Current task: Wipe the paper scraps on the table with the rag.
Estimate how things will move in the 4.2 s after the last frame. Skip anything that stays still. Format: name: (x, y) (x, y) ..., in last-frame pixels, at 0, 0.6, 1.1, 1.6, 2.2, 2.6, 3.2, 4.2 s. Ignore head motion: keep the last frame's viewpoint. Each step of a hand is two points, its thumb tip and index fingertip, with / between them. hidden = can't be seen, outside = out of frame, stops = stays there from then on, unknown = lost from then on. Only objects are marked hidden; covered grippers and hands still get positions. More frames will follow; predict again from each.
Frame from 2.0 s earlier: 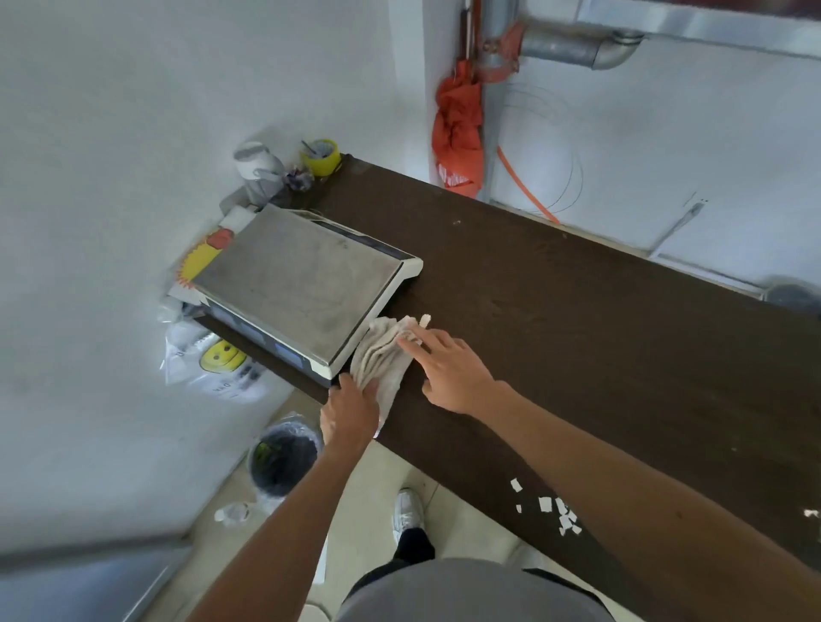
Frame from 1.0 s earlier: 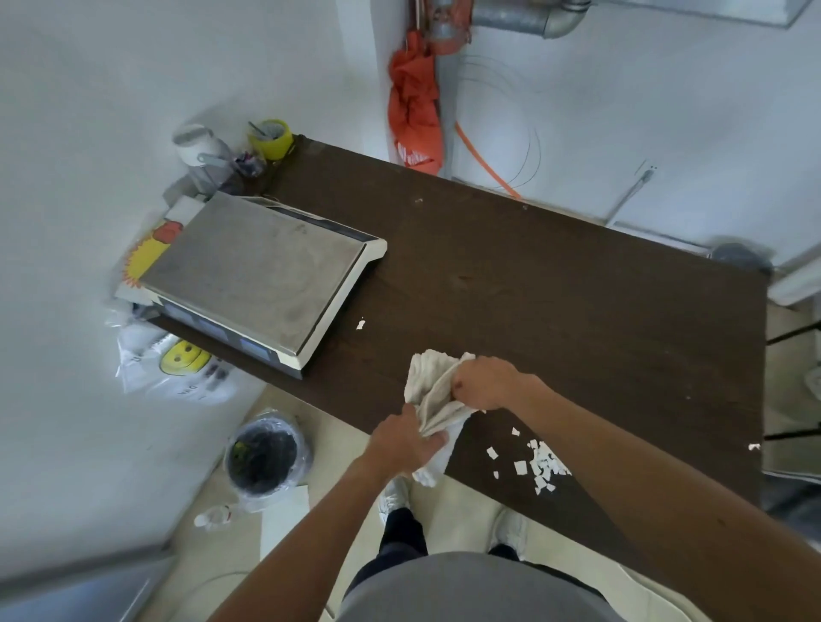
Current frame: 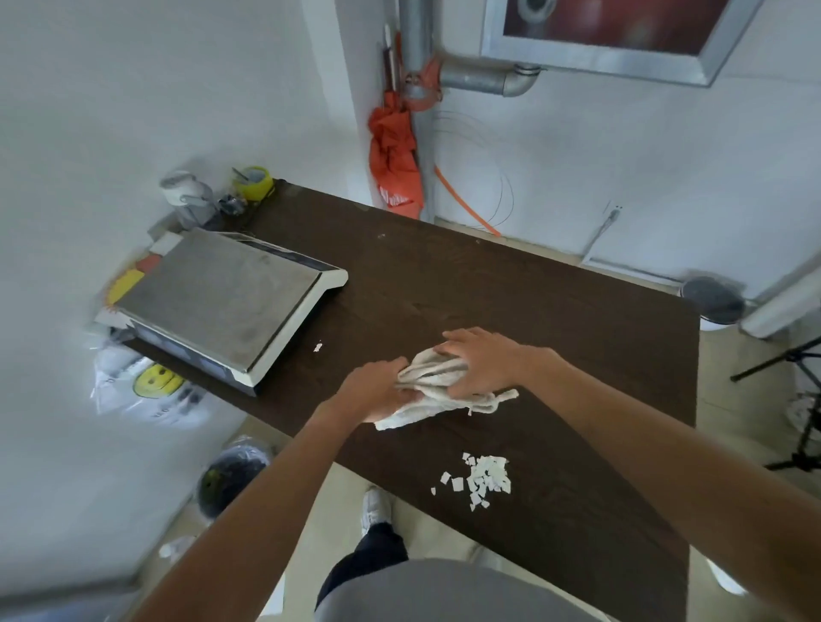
white cloth rag: (434, 389) (409, 340) (410, 316) (411, 304) (473, 405) (417, 325) (481, 297) (654, 369)
left hand: (420, 392)/(401, 384) (390, 330)/(384, 325) (390, 298)/(392, 289) (398, 308)/(389, 297) (455, 406)/(451, 390) (416, 338)/(395, 332) (474, 301)/(463, 280) (629, 375)/(643, 346)
right hand: (443, 394)/(436, 347) (418, 346)/(421, 333) (428, 337)/(421, 308) (425, 301)/(413, 281) (486, 415)/(472, 379) (427, 325)/(414, 298) (483, 300)/(481, 272) (659, 390)/(666, 356)

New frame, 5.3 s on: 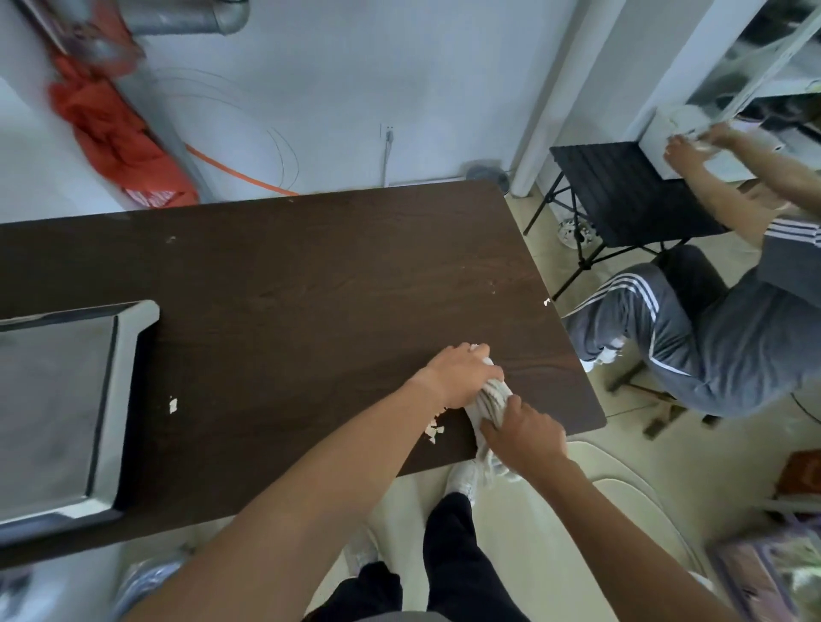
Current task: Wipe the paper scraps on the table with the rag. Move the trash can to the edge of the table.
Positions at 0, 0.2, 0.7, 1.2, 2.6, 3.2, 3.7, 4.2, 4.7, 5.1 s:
white cloth rag: (491, 404) (489, 369) (355, 348) (336, 373) (321, 377) stops
round trash can with clear liner: (151, 583) (151, 583) (151, 583) (151, 583) (151, 583) (151, 583) (151, 583) outside outside (152, 616)
left hand: (470, 381)/(498, 377) (452, 349)/(483, 334) (314, 359)/(322, 330) (300, 398)/(296, 358) outside outside outside outside outside outside
right hand: (484, 417)/(510, 414) (487, 380)/(510, 363) (367, 363)/(356, 326) (343, 391)/(334, 355) outside outside/(188, 604) (176, 614)/(179, 586) (183, 608)/(200, 580) (177, 602)/(186, 593) (176, 589)/(180, 579)

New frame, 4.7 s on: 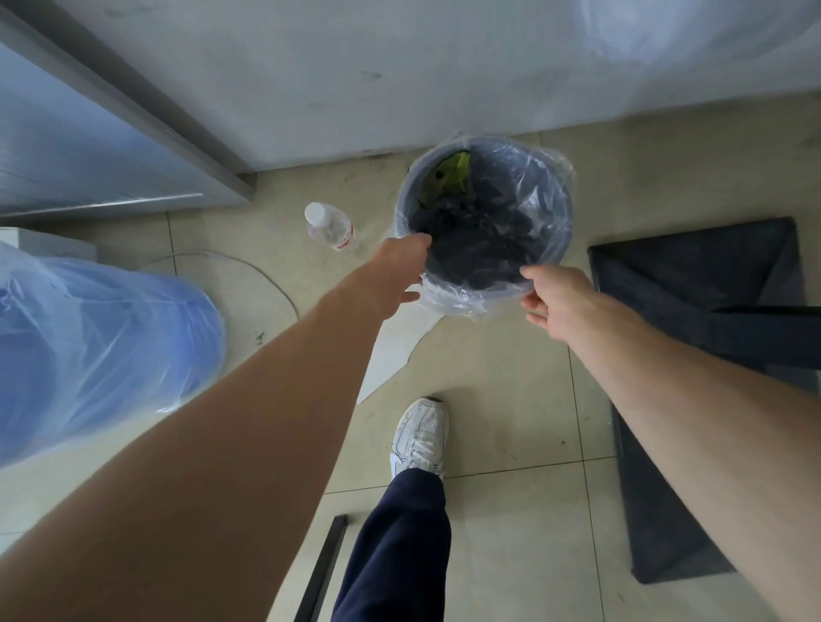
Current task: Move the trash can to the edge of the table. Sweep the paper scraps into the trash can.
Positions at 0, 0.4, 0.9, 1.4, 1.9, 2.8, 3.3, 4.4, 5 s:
round trash can with clear liner: (485, 219) (513, 237) (516, 277) hidden hidden hidden hidden hidden hidden
left hand: (427, 242)/(425, 249) (445, 268)/(452, 269) (388, 378)/(372, 388) unknown
right hand: (522, 275)/(523, 279) (567, 285)/(567, 281) (690, 385)/(677, 371) unknown

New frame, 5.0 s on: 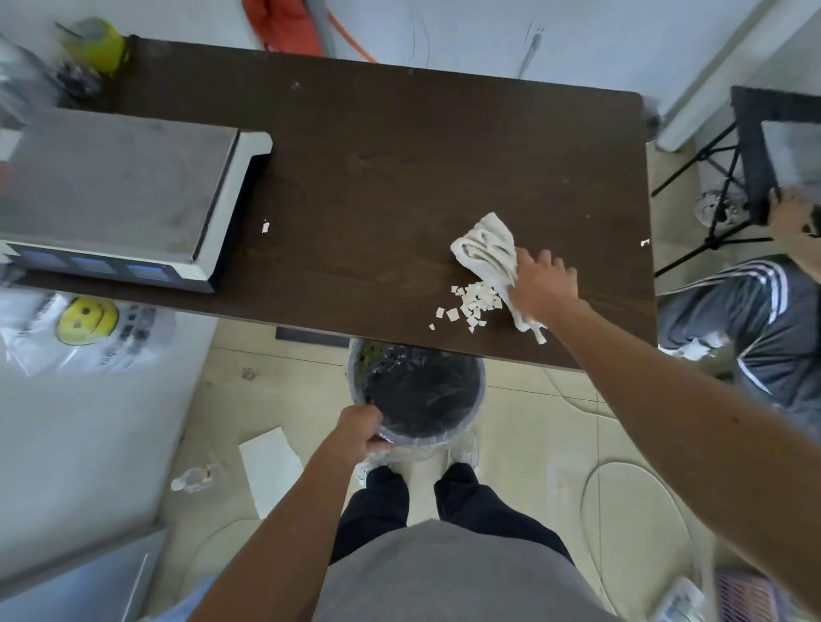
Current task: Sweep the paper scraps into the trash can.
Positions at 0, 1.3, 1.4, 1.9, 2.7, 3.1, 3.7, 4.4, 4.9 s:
white cloth rag: (496, 260) (433, 276) (426, 282) (419, 288) (493, 244) (441, 338) (592, 289) (524, 309) (419, 291)
round trash can with clear liner: (417, 381) (412, 379) (412, 379) (416, 382) (441, 392) (459, 408) (483, 394) (470, 391) (391, 375)
pile of white paper scraps: (475, 303) (400, 384) (398, 384) (402, 382) (426, 387) (451, 392) (476, 388) (468, 383) (388, 369)
left hand: (379, 425)/(383, 417) (379, 423)/(378, 413) (378, 423)/(377, 413) (383, 428)/(381, 419) (407, 430)/(407, 423) (424, 430)/(429, 425) (446, 423)/(452, 419) (437, 417)/(445, 413) (371, 411)/(374, 405)
right hand: (515, 288)/(521, 258) (455, 294)/(454, 251) (443, 303)/(447, 261) (445, 321)/(447, 274) (508, 273)/(526, 238) (469, 368)/(463, 324) (603, 327)/(630, 295) (521, 340)/(554, 316) (415, 326)/(442, 294)

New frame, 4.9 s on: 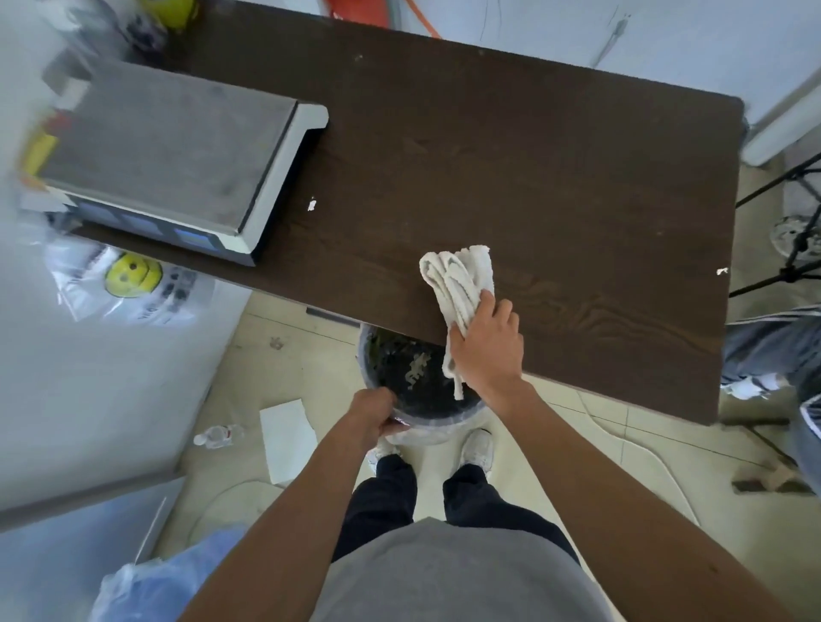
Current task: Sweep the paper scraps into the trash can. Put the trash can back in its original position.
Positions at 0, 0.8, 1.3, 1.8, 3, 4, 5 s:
white cloth rag: (459, 290) (330, 336) (353, 337) (396, 346) (436, 259) (454, 264) (454, 264)
round trash can with clear liner: (419, 373) (372, 378) (389, 386) (400, 389) (421, 386) (344, 415) (244, 417)
pile of white paper scraps: (417, 368) (352, 369) (372, 375) (385, 392) (406, 390) (336, 427) (231, 431)
left hand: (394, 408)/(398, 401) (331, 409)/(335, 404) (350, 419)/(357, 412) (374, 423)/(375, 420) (388, 432)/(383, 422) (331, 480)/(334, 473) (236, 462)/(244, 471)
right hand: (452, 328)/(485, 298) (353, 332)/(323, 304) (386, 340)/(350, 310) (430, 364)/(399, 324) (455, 296)/(458, 246) (314, 385)/(292, 338) (283, 387)/(284, 388)

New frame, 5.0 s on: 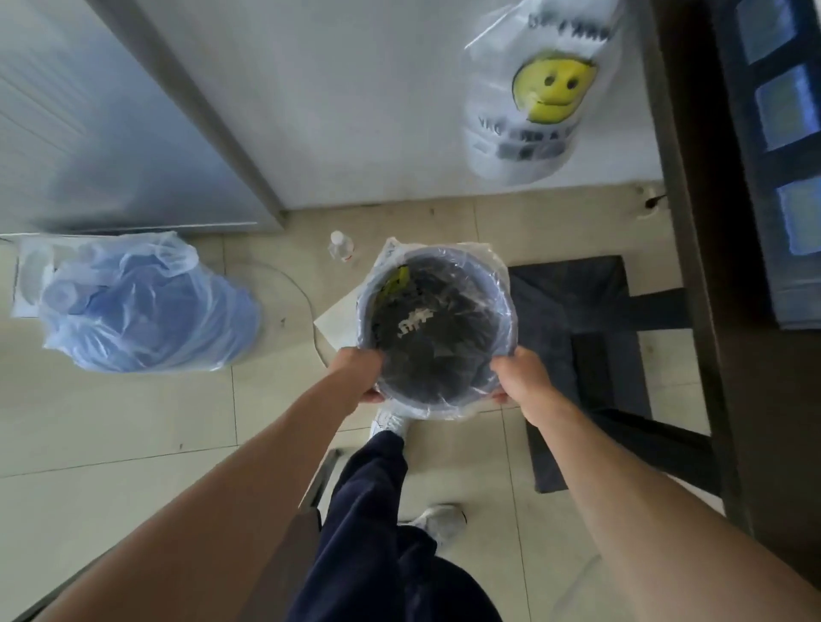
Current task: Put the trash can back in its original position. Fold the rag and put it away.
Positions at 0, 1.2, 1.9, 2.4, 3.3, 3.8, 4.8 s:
round trash can with clear liner: (436, 328) (415, 293) (424, 285) stops
pile of white paper scraps: (414, 322) (404, 296) (407, 296) (407, 296) hidden hidden hidden
left hand: (386, 355)/(377, 366) (383, 315)/(378, 317) (391, 306)/(396, 302) (451, 253)/(466, 252) outside outside outside
right hand: (496, 364)/(490, 360) (455, 314)/(455, 314) (444, 283)/(454, 290) (581, 291)/(584, 255) outside outside outside

